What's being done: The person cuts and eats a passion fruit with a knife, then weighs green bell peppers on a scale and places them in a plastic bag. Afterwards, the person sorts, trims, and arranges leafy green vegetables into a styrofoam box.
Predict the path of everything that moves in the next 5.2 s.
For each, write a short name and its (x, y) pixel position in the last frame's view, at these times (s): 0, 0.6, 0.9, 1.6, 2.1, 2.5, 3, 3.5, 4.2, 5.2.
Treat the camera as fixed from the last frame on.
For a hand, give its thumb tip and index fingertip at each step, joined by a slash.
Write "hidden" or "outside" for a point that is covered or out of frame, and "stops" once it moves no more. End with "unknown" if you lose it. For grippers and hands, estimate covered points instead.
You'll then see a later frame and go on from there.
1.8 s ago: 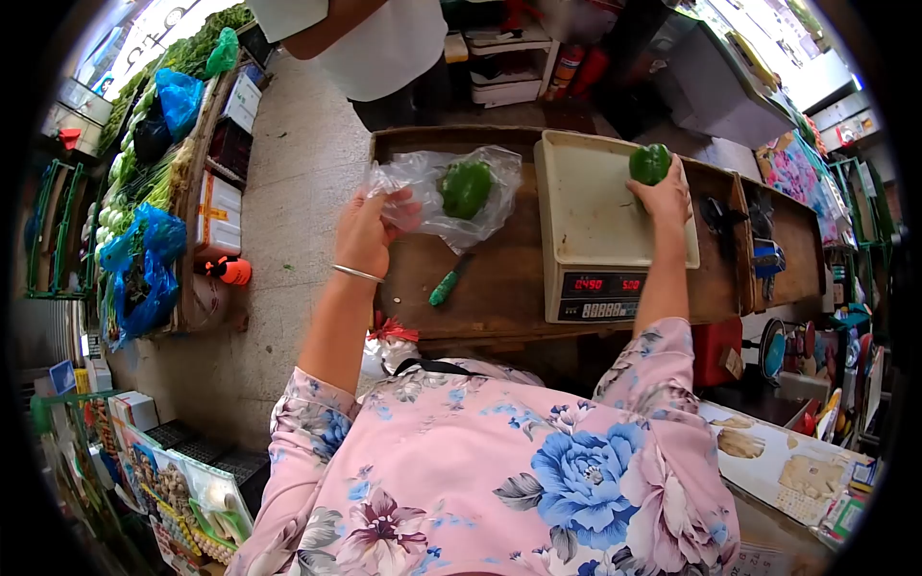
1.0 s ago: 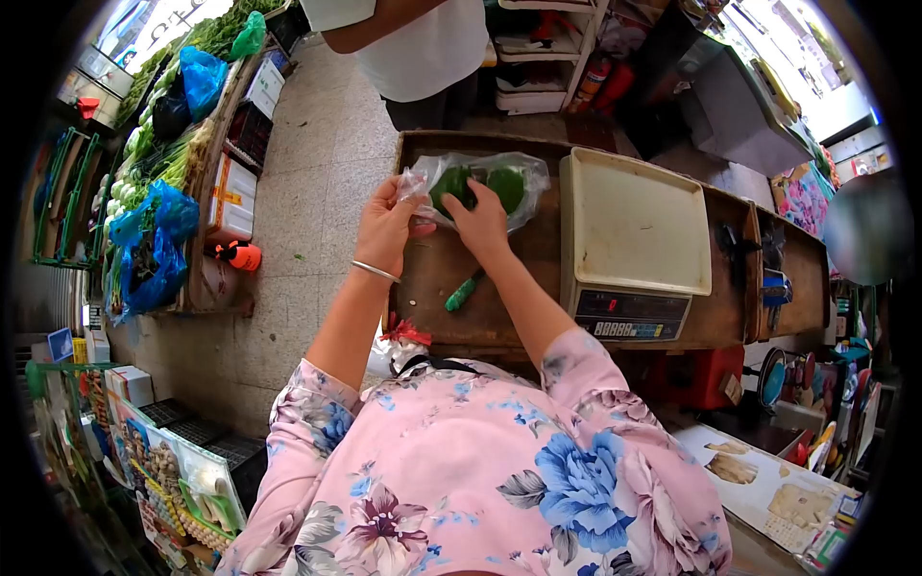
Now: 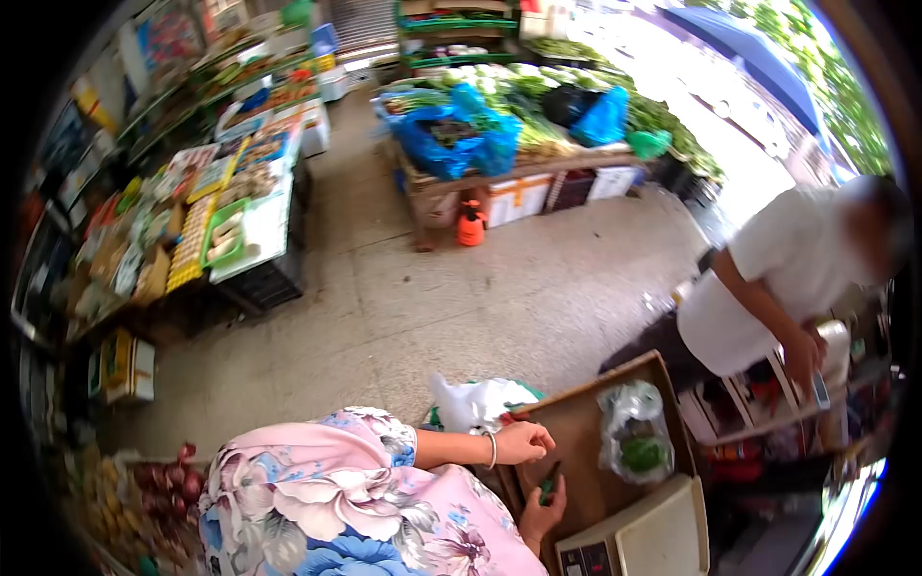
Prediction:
small green-handled knife: (549, 485) (421, 284) (358, 228) (359, 115) (315, 116) (323, 96) (337, 72) (333, 82) (382, 74) (377, 50)
left hand: (542, 453)/(549, 448) (383, 293)/(389, 290) (310, 234)/(312, 234) (286, 238)/(287, 240) (289, 215)/(288, 218) (290, 142)/(290, 144) (311, 138)/(311, 141) (313, 119)/(315, 121) (321, 89)/(322, 89) (330, 62)/(330, 62)
right hand: (538, 492)/(561, 478) (441, 289)/(435, 288) (374, 231)/(368, 230) (364, 115)/(363, 116) (319, 119)/(318, 119) (327, 97)/(324, 99) (338, 73)/(337, 74) (334, 85)/(336, 84) (381, 79)/(384, 80) (375, 54)/(377, 56)

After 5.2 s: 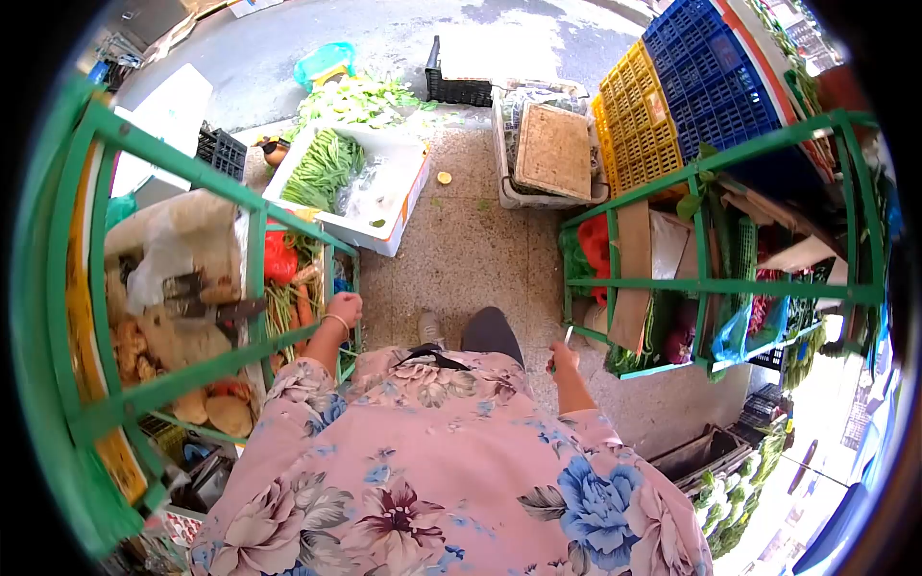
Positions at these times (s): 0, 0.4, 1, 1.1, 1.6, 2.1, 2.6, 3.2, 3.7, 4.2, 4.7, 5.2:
small green-handled knife: (565, 341) hidden hidden hidden hidden (499, 20) hidden hidden (320, 12) (270, 68) (264, 114) (294, 112)
left hand: (364, 304)/(365, 303) (396, 222)/(397, 223) (428, 145)/(423, 148) (420, 140)/(419, 143) (433, 95)/(430, 103) (382, 63)/(381, 68) (370, 94)/(370, 98) (377, 76)/(377, 79) (338, 103)/(340, 108) (397, 106)/(397, 107) (330, 74)/(346, 72) (349, 91)/(351, 94)
right hand: (551, 347)/(553, 350) (554, 264)/(557, 268) (581, 168)/(585, 174) (579, 180)/(584, 185) (550, 108)/(549, 114) (487, 16)/(485, 23) (474, 27)/(476, 34) (455, 19)/(456, 25) (317, 20)/(319, 22) (270, 72)/(274, 75) (266, 115)/(271, 116) (298, 111)/(302, 114)

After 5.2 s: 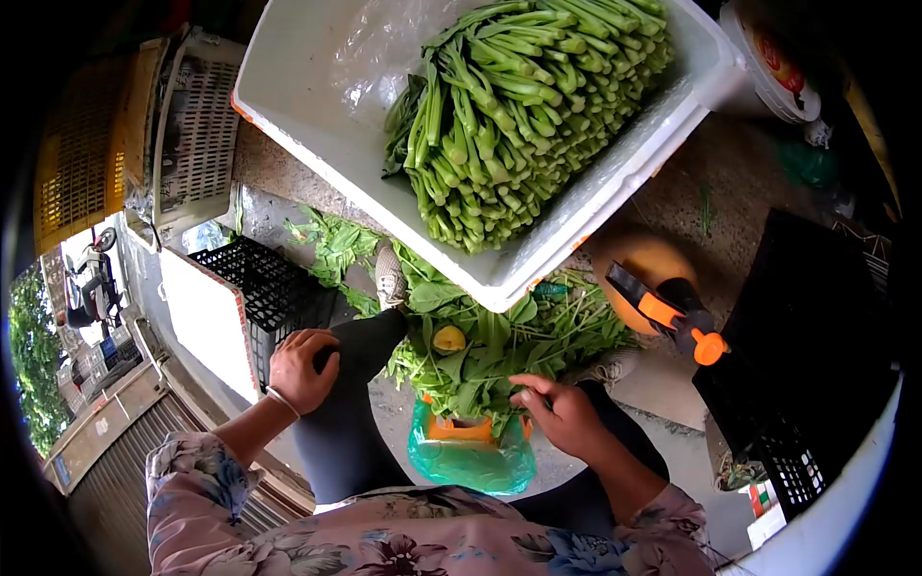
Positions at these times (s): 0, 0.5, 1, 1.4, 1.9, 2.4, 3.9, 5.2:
small green-handled knife: (542, 402) (562, 448) (507, 455) (539, 445) (546, 321) (538, 137) (472, 441) (519, 423)
a few leafy green stalks: hidden hidden hidden hidden hidden (429, 113) (436, 405) (454, 402)
left hand: (332, 357)/(331, 345) (332, 418)/(327, 405) (343, 460)/(335, 456) (368, 470)/(365, 449) (421, 374)/(419, 350) (435, 379)/(437, 355) (455, 426)/(467, 403) (475, 413)/(472, 380)
right hand: (527, 395)/(518, 379) (545, 439)/(544, 417) (496, 456)/(490, 438) (505, 434)/(516, 414) (410, 164)/(424, 136) (478, 114)/(497, 117) (459, 456)/(467, 405) (476, 424)/(485, 395)

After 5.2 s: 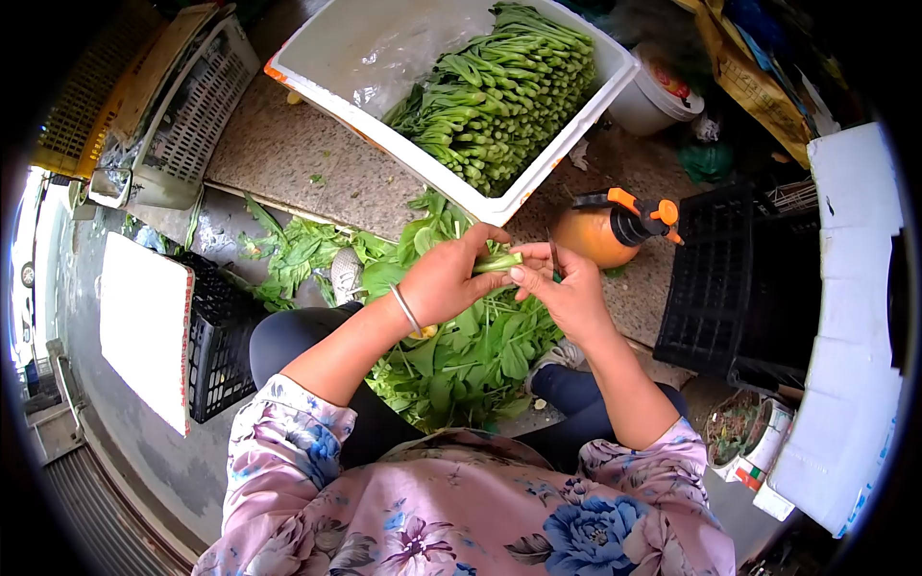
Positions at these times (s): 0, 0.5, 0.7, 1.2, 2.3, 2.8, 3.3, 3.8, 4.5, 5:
small green-handled knife: (555, 262) (558, 264) (559, 250) (494, 162) (456, 130) (469, 136) hidden hidden hidden hidden
orange pump spray bottle: (608, 230) (608, 230) (608, 230) (608, 230) (608, 230) (608, 230) (598, 233) (606, 232) (606, 233) (633, 237)
a few leafy green stalks: (483, 266) (481, 262) (478, 235) (461, 124) (426, 119) hidden hidden hidden hidden hidden
left hand: (506, 275)/(499, 241) (497, 278)/(502, 254) (486, 244)/(493, 203) (429, 206)/(379, 136) (407, 205)/(370, 148) (398, 213)/(359, 165) (433, 223)/(410, 173) (454, 236)/(426, 189) (455, 249)/(431, 203) (463, 248)/(439, 201)
right hand: (514, 272)/(514, 251) (525, 273)/(526, 265) (529, 237)/(529, 231) (474, 115)/(480, 122) (437, 134)/(445, 131) (450, 150)/(464, 127) (646, 223)/(662, 200) (651, 216)/(666, 205) (650, 209)/(661, 205) (693, 221)/(693, 241)

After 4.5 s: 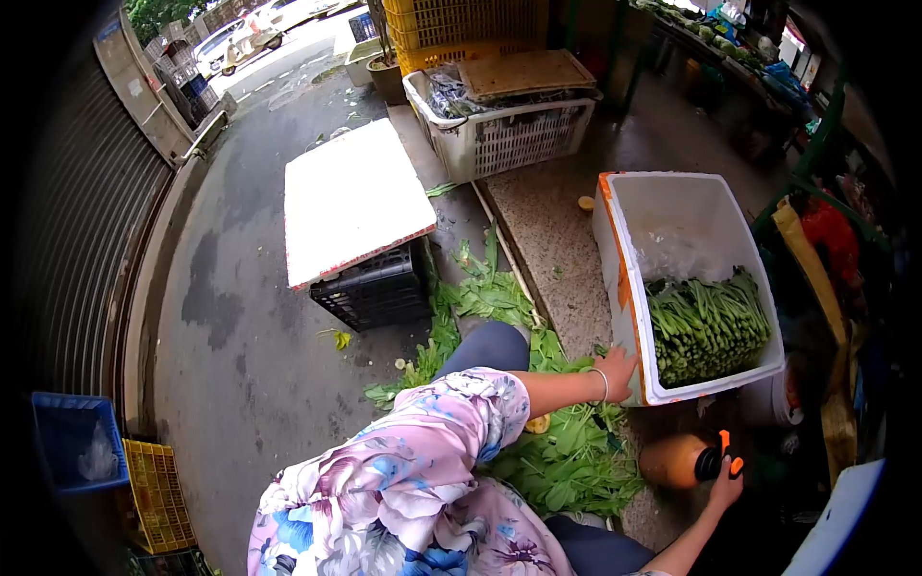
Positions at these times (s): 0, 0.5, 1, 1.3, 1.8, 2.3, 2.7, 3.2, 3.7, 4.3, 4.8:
small green-handled knife: hidden hidden hidden hidden hidden (745, 528) (765, 415) (758, 338) (744, 331) (761, 324) (733, 305)
orange pump spray bottle: (687, 459) (697, 475) (702, 492) (704, 484) (708, 485) (695, 470) stops
bunch of leafy greens: hidden hidden hidden hidden hidden (749, 312) (749, 312) (752, 311) (749, 317) (747, 308) (733, 289)
left hand: (625, 394)/(634, 359) (632, 398)/(642, 363) (630, 400)/(642, 365) (624, 398)/(634, 364) (649, 365)/(655, 348) (715, 297)/(709, 283) (764, 299)/(759, 286) (745, 316)/(747, 317) (757, 304)/(744, 299) (754, 310)/(746, 307) (709, 266)/(716, 283)
right hand: (728, 456)/(733, 461) (740, 486)/(729, 501) (740, 511)/(722, 527) (749, 489)/(737, 510) (741, 492)/(741, 498) (738, 513)/(748, 516) (785, 381)/(782, 373) (761, 331)/(768, 334) (739, 335)/(763, 325) (758, 319)/(751, 329) (732, 310)/(744, 306)

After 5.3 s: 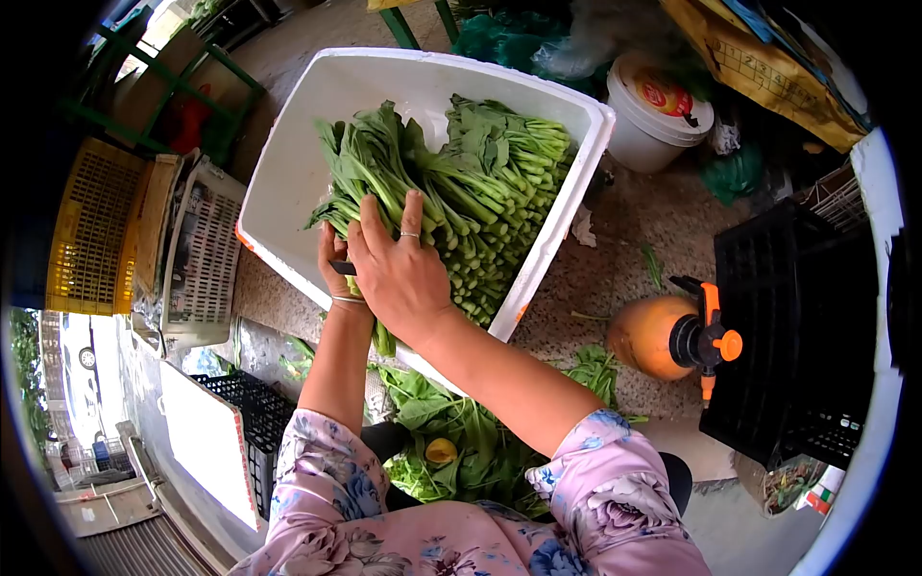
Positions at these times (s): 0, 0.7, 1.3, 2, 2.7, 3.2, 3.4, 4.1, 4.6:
small green-handled knife: (346, 268) (347, 280) (566, 121) (534, 109) (518, 143) (502, 134) (485, 122) (576, 398) (586, 439)
bunch of leafy greens: (372, 180) (361, 183) (483, 115) (485, 119) (466, 151) (452, 153) (456, 156) (466, 145) (466, 145)
crumpled clear plastic sheet: (354, 183) (354, 183) (354, 183) (354, 183) (354, 183) (354, 183) (354, 183) (368, 169) (178, 212)
left hand: (322, 226)/(360, 217) (329, 223)/(368, 210) (504, 130)/(487, 119) (462, 127)/(462, 107) (511, 227)/(480, 193) (466, 205)/(425, 166) (423, 193)/(394, 165) (392, 200)/(376, 198) (140, 207)/(138, 202)
right hand: (370, 253)/(366, 220) (366, 257)/(364, 230) (532, 108)/(535, 117) (521, 113)/(535, 125) (492, 176)/(512, 126) (472, 160)/(496, 118) (455, 151)/(483, 106) (544, 390)/(565, 344) (539, 432)/(554, 384)

